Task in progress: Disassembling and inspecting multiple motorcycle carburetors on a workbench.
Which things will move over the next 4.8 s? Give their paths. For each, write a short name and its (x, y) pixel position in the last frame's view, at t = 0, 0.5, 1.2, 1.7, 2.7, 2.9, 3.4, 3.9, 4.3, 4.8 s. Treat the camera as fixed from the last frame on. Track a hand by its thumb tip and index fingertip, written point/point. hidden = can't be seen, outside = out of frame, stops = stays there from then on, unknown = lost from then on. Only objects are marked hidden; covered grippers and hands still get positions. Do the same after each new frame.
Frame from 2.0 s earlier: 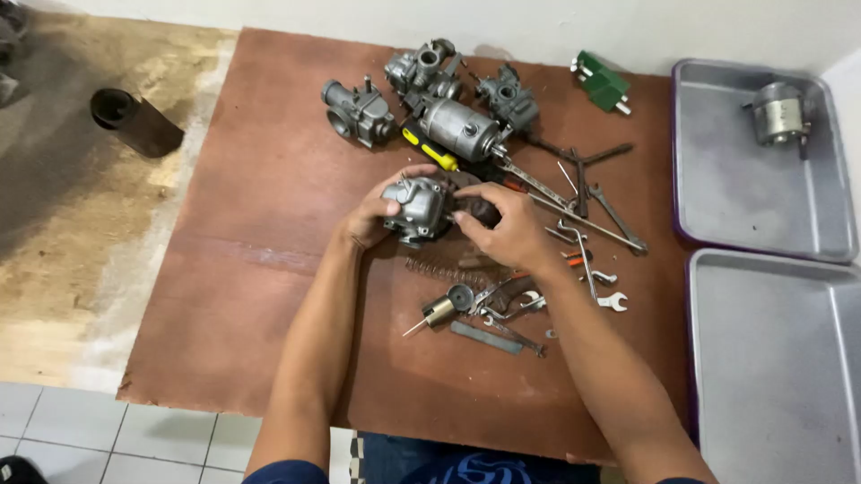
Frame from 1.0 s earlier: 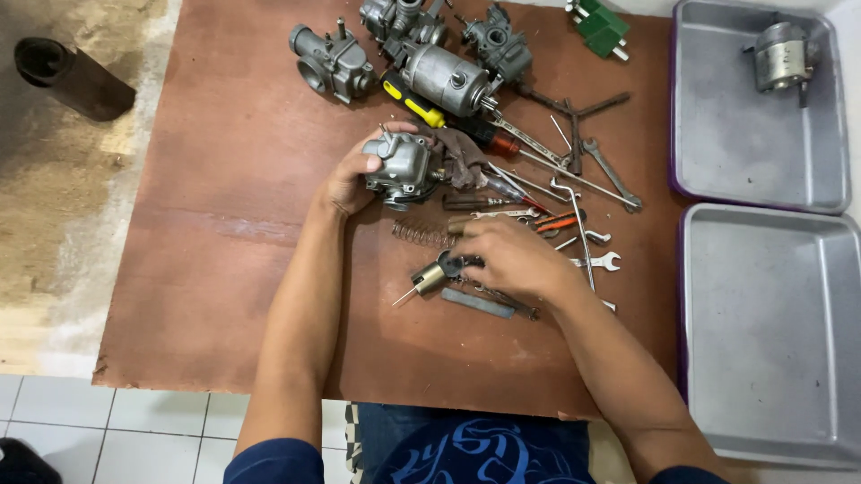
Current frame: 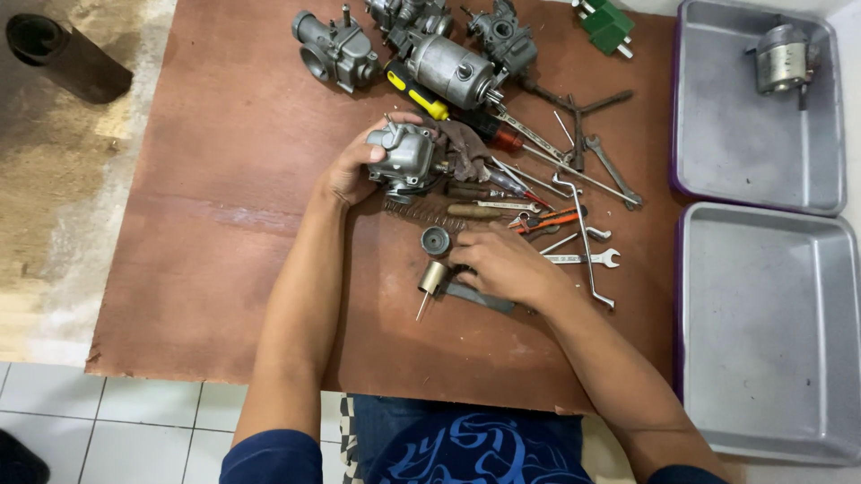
small screw: hidden (456, 243) (441, 175) (433, 170) (420, 160) (418, 172) (416, 168) (426, 123) (428, 117) (372, 60)
right hand: (462, 280)/(457, 267) (459, 247)/(450, 238) (443, 177)/(438, 171) (435, 176)/(433, 170) (428, 166)/(423, 160) (424, 175)/(420, 168) (422, 171)/(418, 165) (431, 120)/(429, 111) (431, 108)/(429, 100) (381, 49)/(377, 41)

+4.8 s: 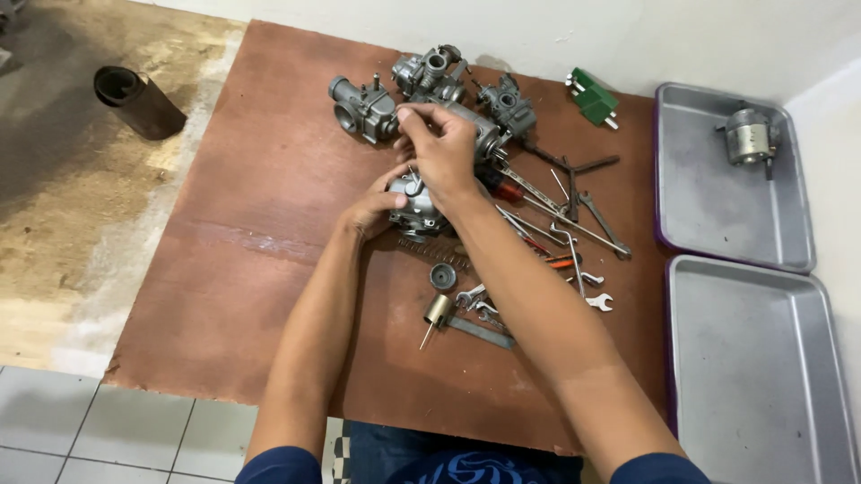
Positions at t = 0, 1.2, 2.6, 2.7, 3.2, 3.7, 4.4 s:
small screw: (397, 118) (389, 121) (402, 124) (403, 126) (408, 116) (460, 157) hidden
left hand: (407, 203)/(418, 164) (460, 221)/(371, 94) (379, 122)/(398, 98) (392, 133)/(419, 121) (423, 197)/(422, 159) (433, 196)/(437, 168) (442, 187)/(434, 165)
right hand: (405, 110)/(401, 105) (394, 127)/(389, 127) (408, 116)/(403, 115) (414, 114)/(409, 114) (413, 109)/(410, 108) (461, 159)/(460, 153) (450, 141)/(449, 138)

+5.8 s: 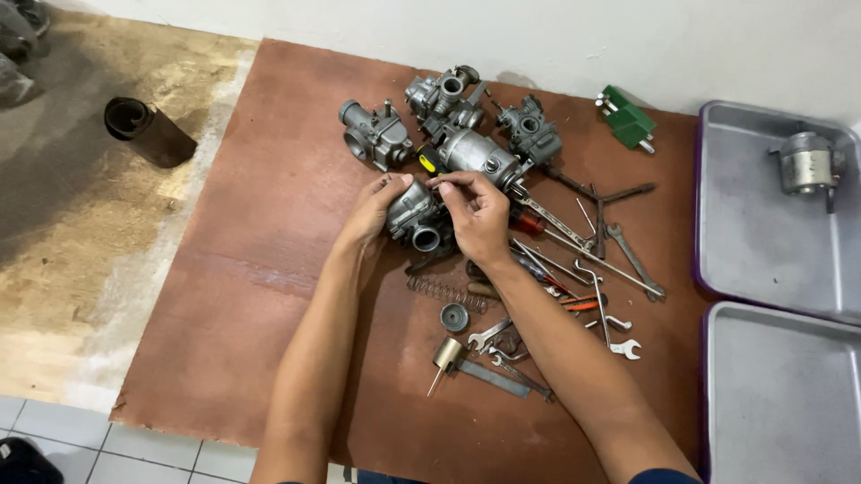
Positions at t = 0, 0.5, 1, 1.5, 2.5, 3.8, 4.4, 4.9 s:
silver carburetor with float bowl: (418, 218) (419, 218) (412, 220) (412, 220) (427, 236) (442, 255) stops
small screw: (435, 188) (430, 187) hidden hidden (458, 197) (473, 247) hidden hidden
left hand: (410, 176)/(410, 182) (409, 177)/(408, 185) (408, 179)/(409, 184) (413, 179)/(412, 185) (434, 209)/(431, 190) (445, 275)/(471, 211) (444, 275)/(470, 213) (437, 276)/(466, 211)
right hand: (443, 185)/(438, 181) (439, 188)/(433, 182) (434, 180)/(428, 181) (437, 178)/(432, 179) (467, 191)/(464, 187) (485, 248)/(476, 245) (484, 252)/(467, 245) (479, 265)/(473, 222)

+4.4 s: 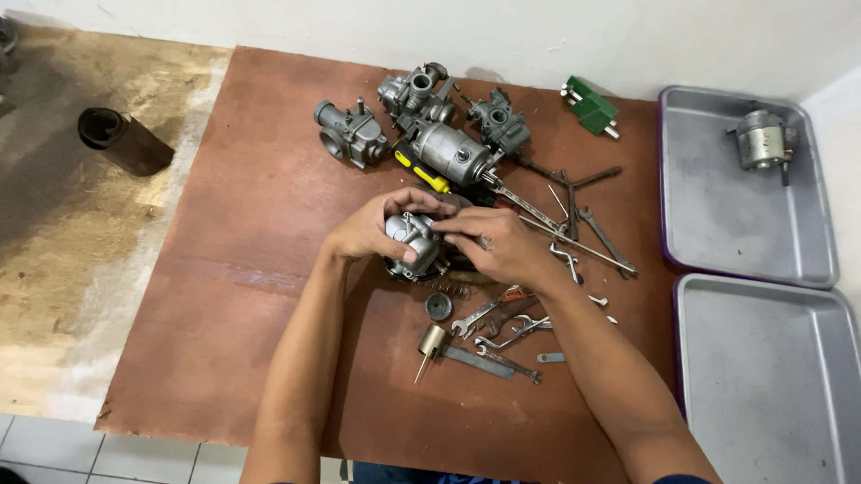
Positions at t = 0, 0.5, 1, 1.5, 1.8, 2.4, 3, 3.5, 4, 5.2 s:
silver carburetor with float bowl: (413, 246) (417, 244) (429, 248) (430, 248) (432, 241) (438, 242) (437, 243) (437, 246) (432, 237) (429, 240)
left hand: (416, 261)/(439, 201) (410, 263)/(436, 200) (420, 283)/(455, 177) (427, 276)/(442, 163) (376, 182)/(451, 170) (383, 174)/(454, 195) (411, 190)/(440, 198) (445, 233)/(455, 214) (436, 225)/(457, 207) (432, 225)/(451, 211)
right hand: (452, 236)/(435, 231) (448, 249)/(439, 208) (435, 281)/(435, 208) (425, 283)/(428, 216) (433, 272)/(439, 213) (443, 274)/(445, 215) (437, 263)/(441, 214) (442, 267)/(441, 209) (448, 256)/(451, 208) (472, 292)/(467, 285)

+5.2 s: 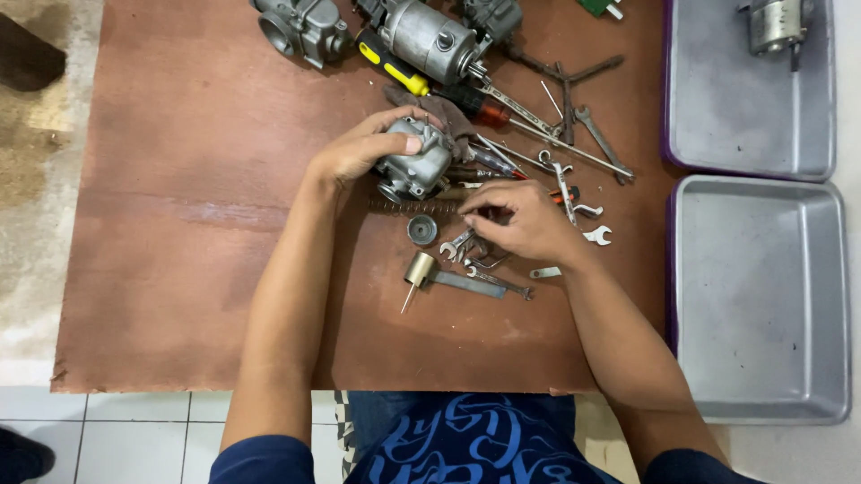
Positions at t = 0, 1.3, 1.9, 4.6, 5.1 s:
silver carburetor with float bowl: (416, 161) (420, 165) (419, 167) (415, 172) (405, 175)
left hand: (419, 143)/(438, 122) (427, 149)/(441, 130) (427, 150)/(442, 133) (423, 152)/(441, 129) (404, 163)/(427, 139)
right hand: (471, 223)/(464, 216) (429, 203)/(422, 195) (433, 202)/(427, 200) unknown

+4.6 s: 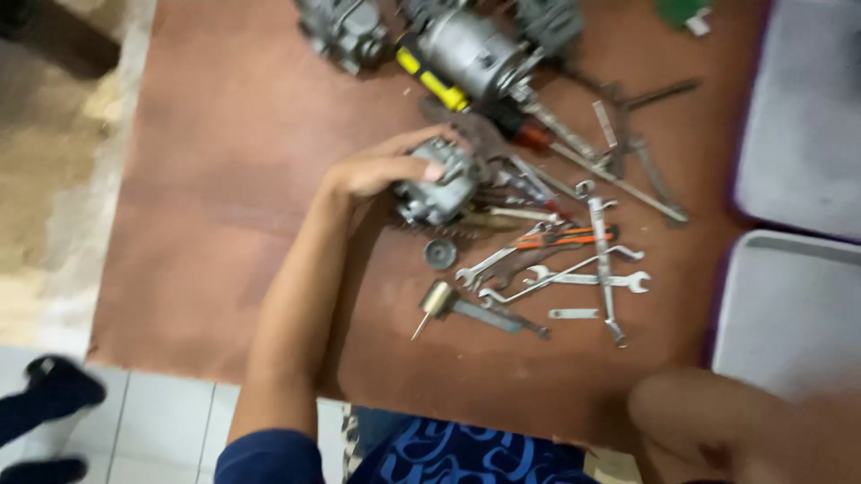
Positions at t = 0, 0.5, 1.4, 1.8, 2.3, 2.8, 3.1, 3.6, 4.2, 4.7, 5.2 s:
silver carburetor with float bowl: (436, 184) (425, 186) (421, 193) (414, 197) stops
dark-handled screwdriver with red neck: (527, 191) (521, 191) (507, 193) (437, 218) (434, 222) (433, 224) (434, 218) (433, 215) (429, 219) stops
left hand: (445, 167)/(469, 139) (424, 176)/(454, 148) (421, 186)/(453, 161) stops

